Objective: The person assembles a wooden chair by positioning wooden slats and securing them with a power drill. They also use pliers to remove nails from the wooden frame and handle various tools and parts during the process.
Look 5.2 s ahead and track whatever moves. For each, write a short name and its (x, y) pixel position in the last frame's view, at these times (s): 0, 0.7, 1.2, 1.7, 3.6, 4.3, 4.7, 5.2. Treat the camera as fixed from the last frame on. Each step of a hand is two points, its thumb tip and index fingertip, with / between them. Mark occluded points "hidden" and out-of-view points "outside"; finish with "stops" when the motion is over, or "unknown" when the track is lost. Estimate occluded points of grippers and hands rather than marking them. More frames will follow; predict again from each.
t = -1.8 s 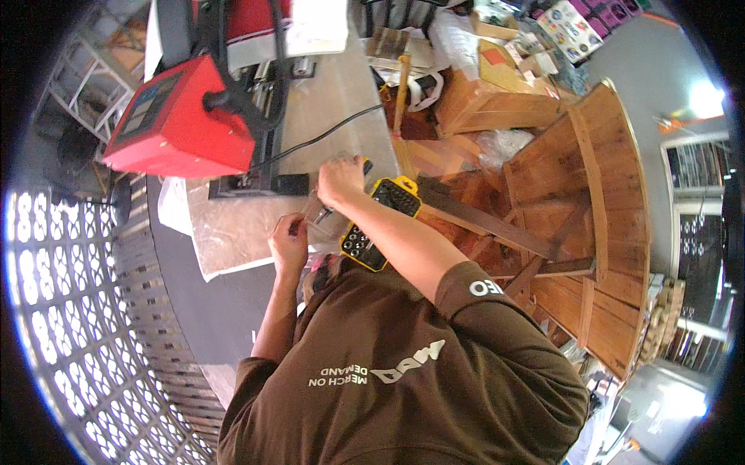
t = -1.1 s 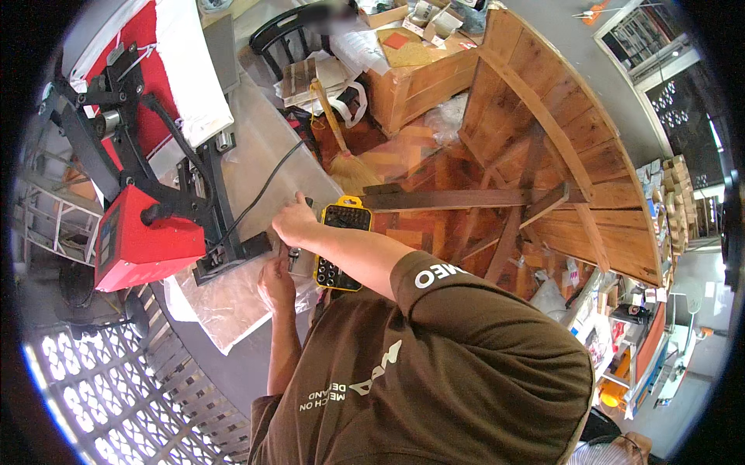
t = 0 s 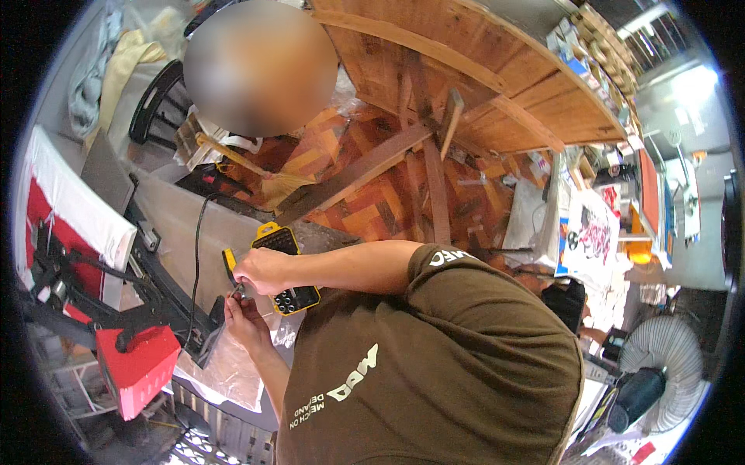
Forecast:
long metal bolt: (241, 288) (249, 250) (255, 240) (264, 226) (270, 248) (273, 244) (274, 256) (296, 256)
left hand: (227, 300)/(229, 292) (234, 254)/(239, 250) (235, 243)/(243, 244) (233, 240)/(241, 242) (245, 254)/(252, 254) (253, 257)/(257, 255) (261, 270)/(260, 265) (295, 266)/(284, 255)
right hand: (255, 285)/(245, 282) (270, 251)/(268, 245) (266, 231)/(268, 228) (269, 218)/(272, 217) (276, 241)/(280, 238) (280, 232)/(284, 239) (272, 236)/(282, 249) (295, 236)/(301, 242)

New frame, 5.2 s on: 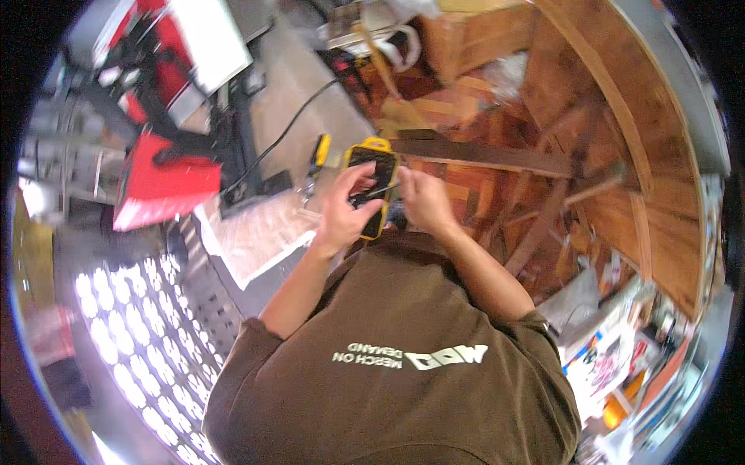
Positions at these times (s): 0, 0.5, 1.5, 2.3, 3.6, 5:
wooden folding table with crossed legs: (576, 163) (576, 163) (591, 157) (593, 176) (587, 151) (606, 146)
long metal bolt: (384, 189) (375, 199) (452, 137) hidden hidden hidden
left hand: (378, 197)/(374, 180) (373, 199)/(370, 194) (432, 142)/(435, 126) (420, 182)/(434, 148) (366, 116)/(365, 106) (530, 151)/(515, 141)
right hand: (397, 172)/(397, 180) (383, 176)/(394, 192) (523, 228)/(546, 237) (522, 233)/(537, 240) (528, 239)/(554, 239) (528, 237)/(545, 240)

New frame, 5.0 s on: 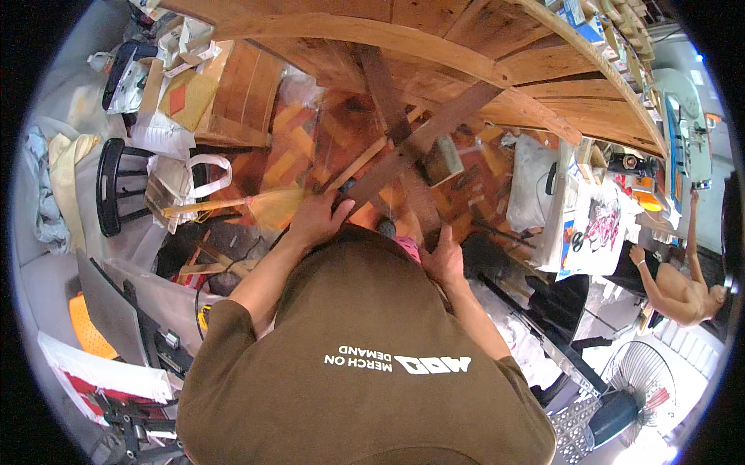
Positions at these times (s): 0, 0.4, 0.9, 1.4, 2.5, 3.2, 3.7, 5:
wooden folding table with crossed legs: (419, 93) (415, 81) (424, 91) (417, 44) (412, 6) outside outside (414, 30)
left hand: (351, 203)/(335, 197) (352, 187)/(337, 170) (346, 195)/(334, 194) (348, 141)/(337, 133) (350, 52)/(340, 69) (376, 34)/(359, 52) (389, 57)/(387, 78) (349, 107)/(342, 102)
right hand: (423, 248)/(440, 232) (421, 235)/(443, 215) (420, 238)/(439, 222) (428, 186)/(446, 173) (448, 129)/(464, 116) (452, 99)/(464, 89) (448, 120)/(463, 108) (444, 168)/(459, 148)

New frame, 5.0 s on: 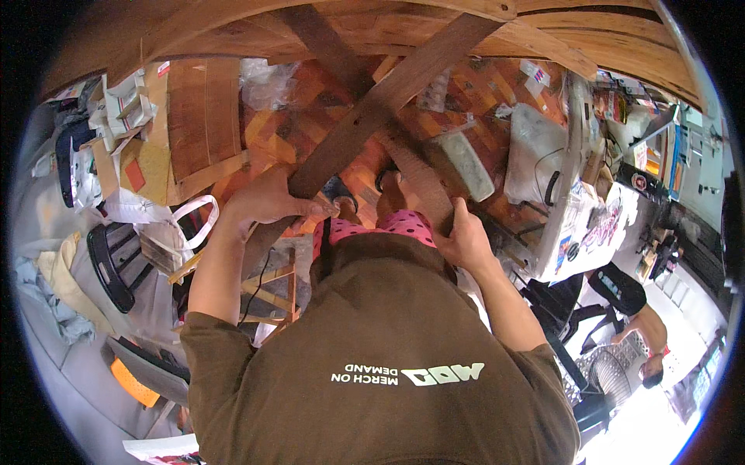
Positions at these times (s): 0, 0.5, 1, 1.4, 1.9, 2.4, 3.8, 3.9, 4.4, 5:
wooden folding table with crossed legs: (384, 52) (376, 76) (369, 79) (374, 65) (381, 56) (389, 50) (553, 82) (560, 86) (562, 83) (547, 72)
left hand: (320, 214)/(310, 192) (309, 138)/(335, 145) (317, 109)/(336, 109) (338, 139)/(345, 129) (347, 151)/(357, 140) (339, 147)/(352, 133) (575, 101)/(567, 96) (584, 102)/(576, 97) (608, 104)/(601, 97) (617, 98)/(609, 89)
right hand: (435, 232)/(452, 203) (427, 240)/(445, 213) (426, 237)/(444, 216) (418, 236)/(435, 217) (418, 238)/(434, 219) (415, 235)/(430, 215) (635, 141)/(633, 143) (633, 139)/(633, 141) (626, 132)/(635, 126) (626, 135)/(632, 130)

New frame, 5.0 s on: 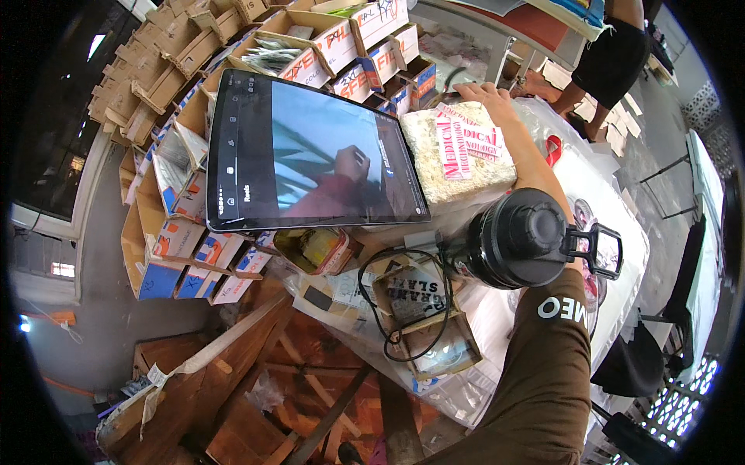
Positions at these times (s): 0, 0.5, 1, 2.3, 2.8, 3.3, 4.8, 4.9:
wooden folding table with crossed legs: (227, 378) (223, 388) (248, 411) (224, 455) outside (225, 449) (220, 439) (222, 439)
black-handled pliers: hidden hidden (667, 203) outside outside outside outside outside
left hand: (367, 139)/(362, 138) (317, 266)/(310, 246) (256, 453)/(241, 445) outside outside outside outside outside
right hand: (461, 113)/(456, 92) (497, 114)/(493, 107) (664, 189)/(666, 195) outside outside/(330, 460) outside/(313, 454) outside outside

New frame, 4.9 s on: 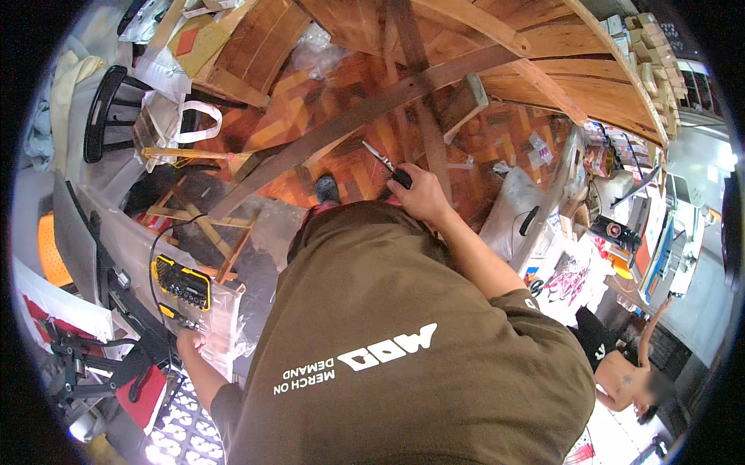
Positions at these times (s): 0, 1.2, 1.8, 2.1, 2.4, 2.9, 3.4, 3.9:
wooden folding table with crossed legs: (448, 52) (429, 42) (432, 30) (422, 32) (420, 21) (427, 23) stops
black-handled pliers: (390, 167) (463, 188) (441, 192) (439, 195) (441, 191) (511, 75) (510, 74) (503, 71)
left hand: (202, 345)/(202, 348) (272, 117)/(271, 104) (266, 115)/(267, 110) (276, 93)/(278, 93) (305, 79)/(305, 78) (291, 80)/(291, 78) (291, 78)/(292, 74) (307, 93)/(311, 86)
right hand: (392, 182)/(396, 170) (437, 201)/(462, 197) (421, 200)/(446, 199) (419, 201)/(447, 202) (426, 192)/(449, 197) (532, 74)/(514, 60) (527, 73)/(512, 63) (522, 66)/(504, 60)

